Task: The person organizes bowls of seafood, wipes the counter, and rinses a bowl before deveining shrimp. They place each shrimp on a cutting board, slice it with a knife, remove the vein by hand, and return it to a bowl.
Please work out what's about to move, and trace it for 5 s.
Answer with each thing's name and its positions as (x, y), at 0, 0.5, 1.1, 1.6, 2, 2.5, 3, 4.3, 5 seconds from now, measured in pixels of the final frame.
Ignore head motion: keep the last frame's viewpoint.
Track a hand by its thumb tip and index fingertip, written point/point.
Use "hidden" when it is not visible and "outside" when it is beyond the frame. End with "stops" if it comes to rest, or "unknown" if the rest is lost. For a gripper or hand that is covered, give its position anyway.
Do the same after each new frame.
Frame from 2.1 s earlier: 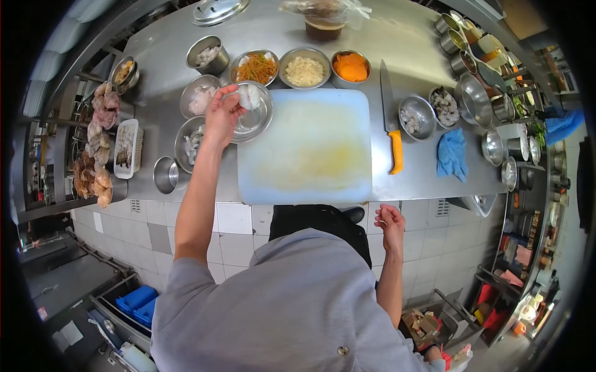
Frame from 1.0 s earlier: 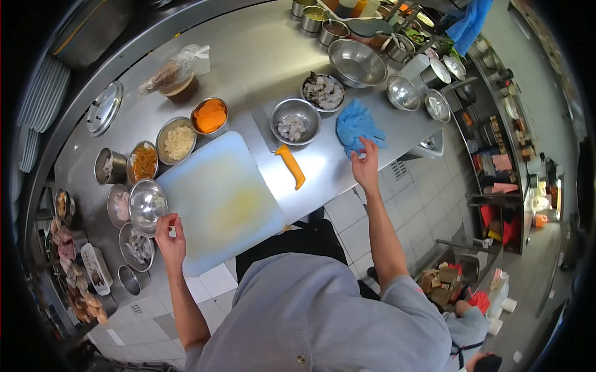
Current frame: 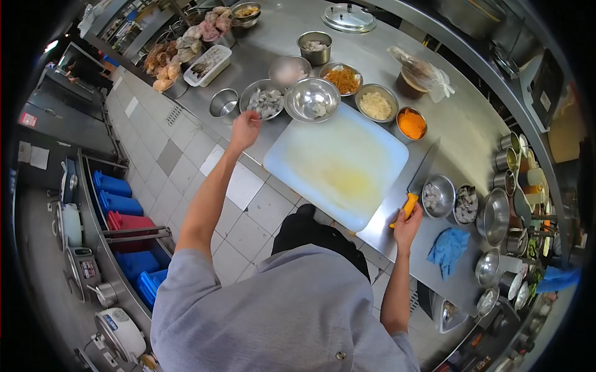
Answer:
chef's knife with orange handle: (416, 186) (398, 212) (380, 222) (370, 230) (364, 230) (363, 226) (368, 211) (363, 253) (366, 240)
peeled raw shrimp: hidden hidden (323, 156) (346, 179) (348, 176) (347, 178) (347, 179) (345, 182) (339, 178)
left hand: (258, 122)/(257, 116) (260, 102)/(265, 89) (325, 165)/(327, 147) (341, 194)/(341, 182) (337, 203)/(351, 184) (331, 204)/(347, 182) (331, 206)/(346, 182) (345, 183)/(341, 174) (330, 178)/(337, 170)
right hand: (403, 212)/(416, 202) (379, 243)/(387, 232) (369, 248)/(376, 245) (368, 256)/(378, 242) (367, 255)/(375, 239) (367, 249)/(374, 234) (378, 233)/(380, 215) (362, 284)/(372, 267) (370, 270)/(377, 254)

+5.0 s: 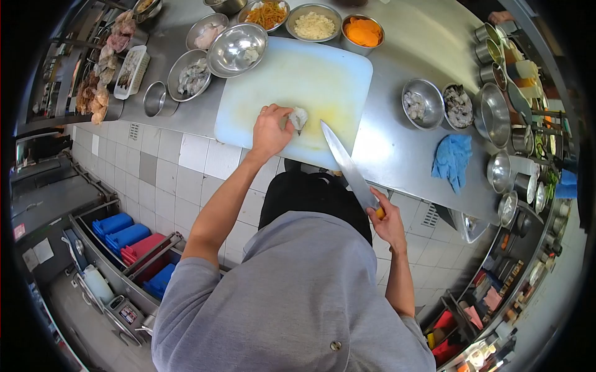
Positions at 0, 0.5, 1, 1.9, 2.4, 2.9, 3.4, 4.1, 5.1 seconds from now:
chef's knife with orange handle: (354, 177) (344, 170) (343, 169) (390, 136) (395, 114) stops
peeled raw shrimp: (298, 119) (297, 119) (297, 119) (294, 120) (282, 125) (280, 120) (337, 127) (333, 125) hidden
left hand: (288, 123)/(292, 111) (288, 119)/(286, 111) (285, 119)/(285, 116) (281, 118)/(282, 117) (265, 121)/(266, 122) (251, 103)/(255, 104) (292, 103)/(294, 106) (247, 104)/(251, 107) (423, 207)/(421, 206)
right hand: (370, 210)/(372, 189) (365, 206)/(366, 184) (363, 205)/(364, 183) (387, 163)/(399, 148) (293, 120)/(288, 102) (287, 124)/(289, 121) (342, 141)/(348, 132) (336, 128)/(337, 124) (419, 220)/(423, 218)

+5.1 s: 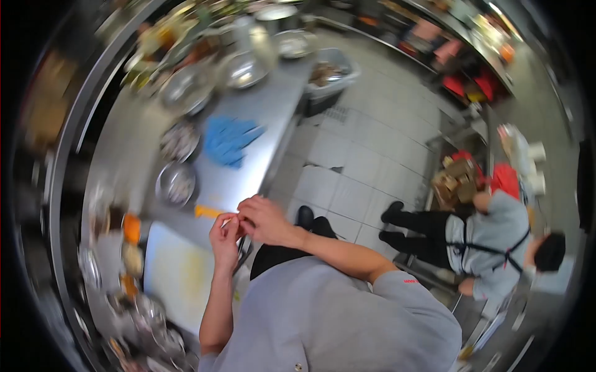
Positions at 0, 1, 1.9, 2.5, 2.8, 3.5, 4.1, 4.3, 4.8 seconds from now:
empty steel mixing bowl: (242, 70) (242, 70) (333, 2) outside outside outside outside outside outside
left hand: (233, 216)/(236, 214) (243, 90)/(245, 96) (327, 30)/(324, 32) outside outside outside outside outside outside
right hand: (243, 222)/(242, 218) (380, 65)/(378, 66) (424, 148)/(423, 148) (428, 74)/(428, 74) (421, 57)/(420, 58) outside outside outside outside

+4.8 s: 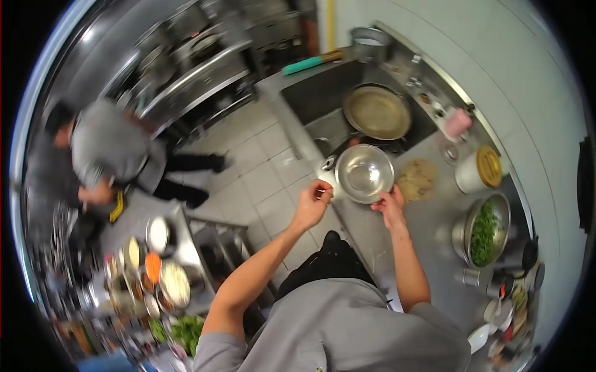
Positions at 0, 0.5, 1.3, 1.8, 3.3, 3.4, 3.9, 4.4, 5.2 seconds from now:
empty steel mixing bowl: (364, 173) (418, 153) (400, 93) (394, 89) (403, 91) (403, 93) (424, 144) outside outside
left hand: (330, 191)/(330, 189) (408, 84)/(409, 84) (389, 82)/(389, 83) (382, 82)/(380, 80) (410, 82)/(412, 80) (411, 83)/(413, 80) (415, 91)/(413, 91) (436, 258)/(436, 256) outside
right hand: (381, 192)/(382, 184) (420, 177)/(425, 175) (408, 111)/(414, 112) (401, 74)/(401, 75) (409, 105)/(415, 107) (410, 108)/(416, 109) (427, 167)/(434, 161) outside outside

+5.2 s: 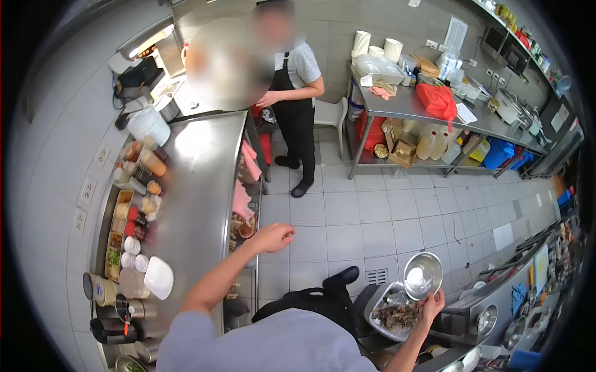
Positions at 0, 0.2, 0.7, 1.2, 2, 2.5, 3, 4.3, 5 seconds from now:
empty steel mixing bowl: (423, 275) (436, 267) (470, 243) (491, 232) (511, 232) (520, 230) (530, 229) (545, 231) (551, 242)
left hand: (291, 240)/(290, 235) (304, 223)/(301, 219) (333, 216)/(329, 216) (393, 189)/(391, 190) (458, 184)/(455, 184) (469, 192)/(466, 192) (490, 192)/(489, 192) (547, 220)/(545, 221) (550, 235)/(549, 233)
right hand: (429, 293)/(434, 286) (442, 282)/(447, 276) (473, 257)/(477, 254) (495, 240)/(497, 239) (516, 239)/(517, 239) (524, 236)/(525, 236) (534, 233)/(535, 235) (545, 239)/(544, 242) (549, 257)/(548, 258)

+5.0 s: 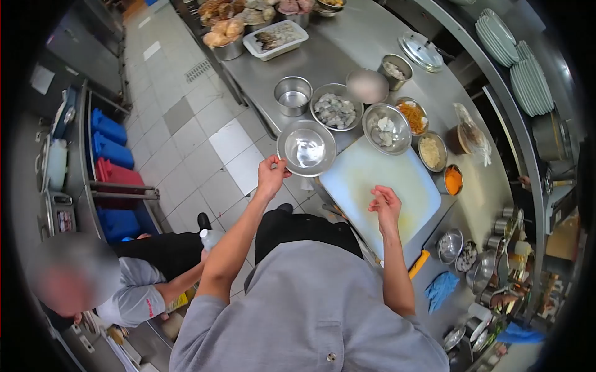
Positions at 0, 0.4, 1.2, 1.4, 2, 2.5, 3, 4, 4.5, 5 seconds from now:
chef's knife with orange handle: (429, 245) (429, 245) (429, 245) (429, 245) (434, 240) (422, 258) (403, 258) (382, 270) (379, 269) (386, 255)
empty steel mixing bowl: (306, 148) (315, 140) (333, 135) stops
peeled raw shrimp: hidden hidden hidden hidden hidden (372, 121) (379, 229) (379, 225) stops
left hand: (285, 156)/(283, 166) (293, 147)/(291, 155) (304, 135)/(299, 134) (325, 124)/(323, 120) (348, 100)/(344, 93) (370, 125)/(368, 118) (377, 233)/(382, 226) (359, 245)/(378, 228) stops
right hand: (377, 191)/(375, 187) (391, 235)/(392, 232) (403, 274)/(407, 272) (412, 275)/(423, 273) (413, 267)/(424, 263) (406, 276)/(402, 278) (396, 281)/(398, 276) (377, 293)/(387, 277) (375, 293)/(383, 277) (384, 276)/(392, 261)

